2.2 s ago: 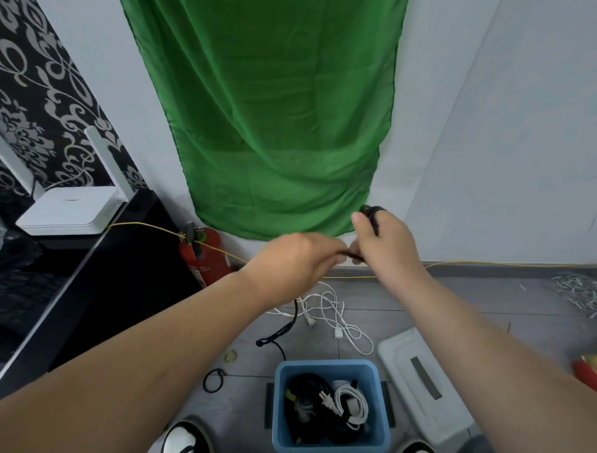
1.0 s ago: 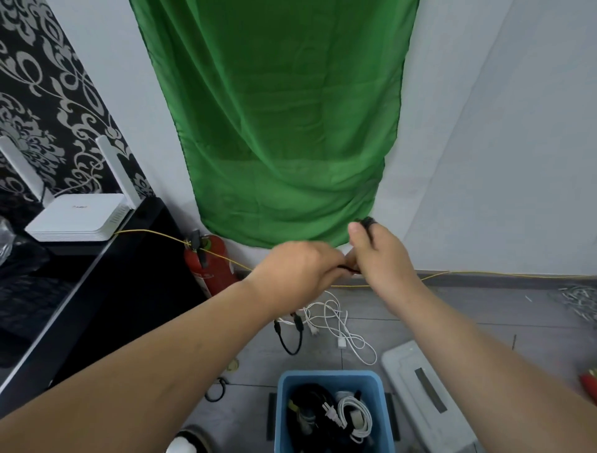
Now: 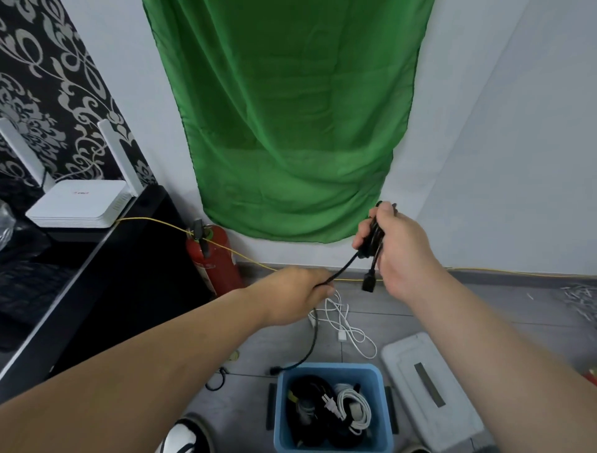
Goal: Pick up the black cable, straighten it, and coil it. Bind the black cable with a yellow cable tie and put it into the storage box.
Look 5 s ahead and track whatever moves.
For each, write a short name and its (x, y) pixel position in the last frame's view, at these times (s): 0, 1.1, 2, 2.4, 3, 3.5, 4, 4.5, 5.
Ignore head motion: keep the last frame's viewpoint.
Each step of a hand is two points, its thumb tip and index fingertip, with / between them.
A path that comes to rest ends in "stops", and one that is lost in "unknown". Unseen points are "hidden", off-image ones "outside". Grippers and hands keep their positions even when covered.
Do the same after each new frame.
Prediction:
black cable: (371, 243) (349, 234) (324, 269) (323, 275) (274, 288) (261, 332) (267, 328) (278, 301) (271, 310)
left hand: (330, 287)/(326, 289) (316, 261)/(317, 266) (313, 244)/(310, 243) (311, 239)/(321, 241) (261, 256)/(258, 277) (227, 343)/(224, 354) (232, 381)/(227, 360) (240, 316)/(244, 310) (249, 285)/(274, 263)
right hand: (384, 204)/(370, 215) (375, 203)/(363, 215) (316, 229)/(311, 265) (314, 220)/(320, 256) (272, 257)/(272, 285) (260, 306)/(273, 331) (262, 307)/(275, 324) (271, 282)/(286, 290) (256, 290)/(264, 281)

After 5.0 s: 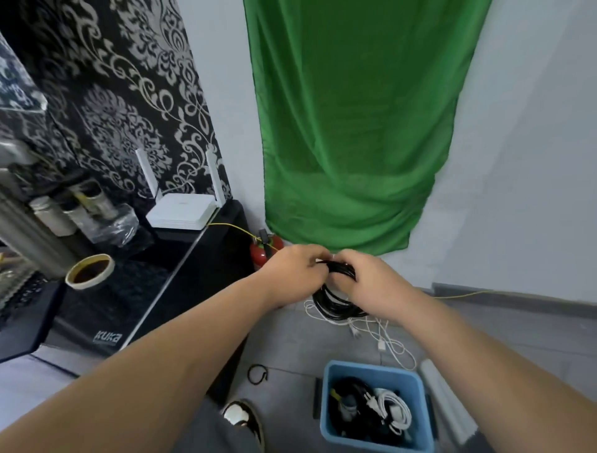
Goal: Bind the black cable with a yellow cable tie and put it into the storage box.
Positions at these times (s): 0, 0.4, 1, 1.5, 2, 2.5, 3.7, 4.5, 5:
black cable: (336, 291) (351, 273) (345, 277) (350, 282) (349, 283) (349, 284) (357, 270) (352, 258) (350, 261)
yellow cable tie: hidden hidden (331, 237) (357, 248) (353, 252) (348, 251) (349, 262) (347, 256) (349, 249)
left hand: (322, 269)/(337, 257) (320, 277)/(328, 279) (346, 254)/(329, 248) (343, 254)/(346, 251) (341, 243)/(342, 247) (341, 235)/(340, 239) (343, 255)/(348, 256) (350, 250)/(339, 242) (348, 252)/(338, 238)
right hand: (325, 275)/(329, 270) (354, 242)/(343, 238) (344, 244)/(329, 235) (353, 249)/(338, 242) (355, 253)/(336, 243) (355, 254)/(344, 242) (355, 240)/(351, 243) (347, 235)/(342, 233) (357, 227)/(350, 222)

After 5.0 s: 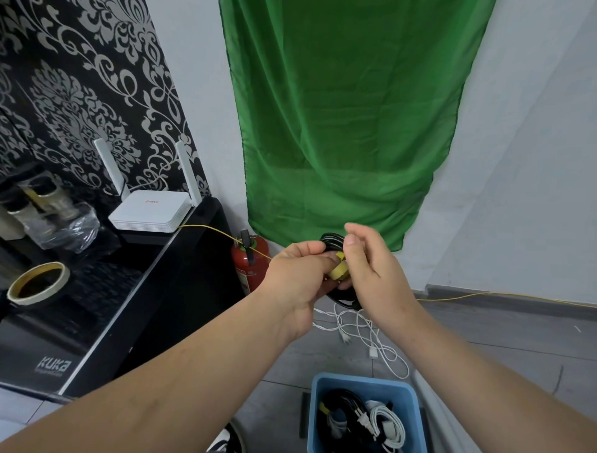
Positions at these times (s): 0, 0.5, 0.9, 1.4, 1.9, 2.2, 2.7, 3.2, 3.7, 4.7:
black cable: (340, 276) (344, 286) (352, 286) (345, 294) (328, 294) (328, 298) (329, 301) (326, 303) (332, 309) (391, 339)
yellow cable tie: (340, 268) (342, 276) (336, 274) (331, 238) (322, 252) (326, 270) (332, 284) (334, 275) (340, 265) (391, 297)
left hand: (339, 264)/(327, 247) (345, 275)/(340, 252) (334, 272)/(339, 262) (332, 250)/(344, 252) (330, 247)/(322, 257) (331, 251)/(314, 246) (338, 248)/(337, 273) (319, 281)/(331, 260) (344, 276)/(331, 271) (392, 304)/(390, 303)
right hand: (349, 235)/(341, 228) (343, 242)/(332, 252) (348, 240)/(338, 254) (341, 255)/(342, 260) (325, 271)/(326, 273) (326, 270)/(333, 268) (331, 262)/(335, 267) (331, 258)/(329, 266) (332, 270)/(332, 272) (402, 301)/(392, 313)

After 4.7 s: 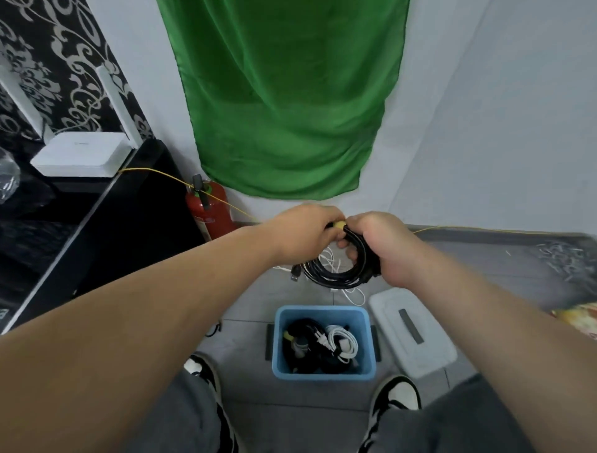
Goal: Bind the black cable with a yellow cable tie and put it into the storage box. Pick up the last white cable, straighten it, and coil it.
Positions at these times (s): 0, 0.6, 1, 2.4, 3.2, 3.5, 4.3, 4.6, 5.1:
black cable: (338, 262) (316, 323) (317, 336) (310, 337) stops
yellow cable tie: (340, 225) hidden hidden (304, 323) stops
white extension cable: (340, 276) (340, 276) (340, 276) (291, 233) (295, 218) (289, 171) (274, 196) (254, 171) (277, 161)
left hand: (338, 230)/(337, 231) (305, 307)/(305, 294) (300, 324)/(299, 321) (285, 283)/(287, 283) (306, 249)/(301, 232) (312, 213)/(306, 225) (294, 261)/(302, 262) (279, 199)/(262, 162) (273, 208)/(269, 224)
right hand: (348, 227)/(338, 237) (339, 299)/(340, 309) (332, 310)/(332, 321) (303, 282)/(298, 280) (309, 205)/(310, 204) (305, 132)/(305, 133) (311, 177)/(303, 193) (295, 171)/(291, 192) (344, 164)/(347, 173)

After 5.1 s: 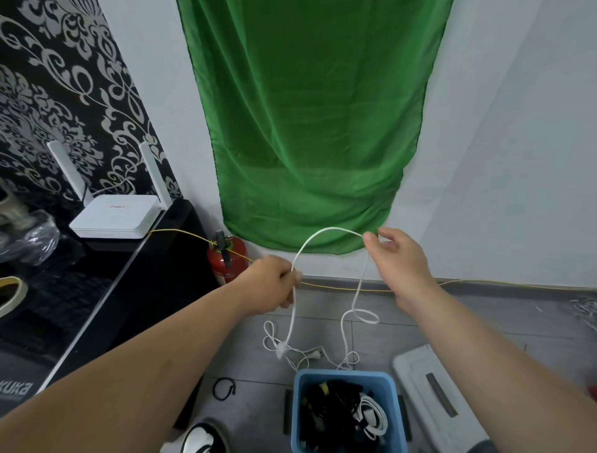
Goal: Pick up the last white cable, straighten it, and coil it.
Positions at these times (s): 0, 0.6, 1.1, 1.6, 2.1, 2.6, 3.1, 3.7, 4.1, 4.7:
white extension cable: (322, 271) (320, 307) (319, 291) (316, 265) (352, 276) (321, 272) (337, 254) (316, 267) (312, 272) (341, 275)
left hand: (297, 273)/(293, 290) (302, 245)/(282, 243) (313, 257)/(313, 277) (309, 274)/(302, 295) (337, 329)/(332, 332) (315, 251)/(299, 249) (314, 313)/(309, 334) (308, 264)/(295, 256) (295, 275)/(288, 284) (336, 284)/(333, 287)
right hand: (368, 232)/(370, 238) (312, 266)/(311, 286) (329, 241)/(323, 260) (332, 238)/(329, 243) (364, 226)/(355, 219) (319, 256)/(307, 275) (346, 219)/(339, 222) (320, 253)/(323, 290) (319, 235)/(324, 252) (345, 250)/(342, 268)

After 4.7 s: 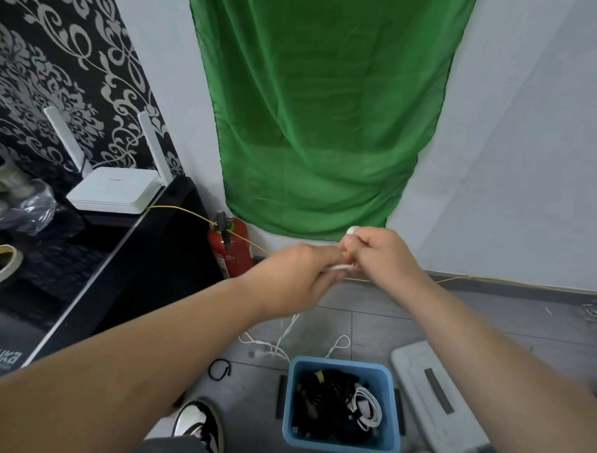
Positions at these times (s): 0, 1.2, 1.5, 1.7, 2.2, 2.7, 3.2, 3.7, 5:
white extension cable: (343, 263) (323, 251) (323, 268) (329, 234) (390, 243) (331, 266) (337, 242) (371, 232) (362, 229)
left hand: (338, 272)/(334, 275) (322, 242)/(312, 241) (312, 230)/(320, 233) (321, 260)/(319, 265) (329, 284)/(333, 290) (287, 232)/(288, 237) (304, 268)/(297, 226) (328, 287)/(326, 297) (321, 306)/(326, 307)
right hand: (350, 238)/(345, 257) (329, 240)/(326, 267) (318, 235)/(328, 257) (346, 202)/(347, 215) (390, 206)/(379, 216) (319, 234)/(346, 262) (350, 207)/(365, 228) (385, 204)/(373, 209) (376, 202)/(361, 201)

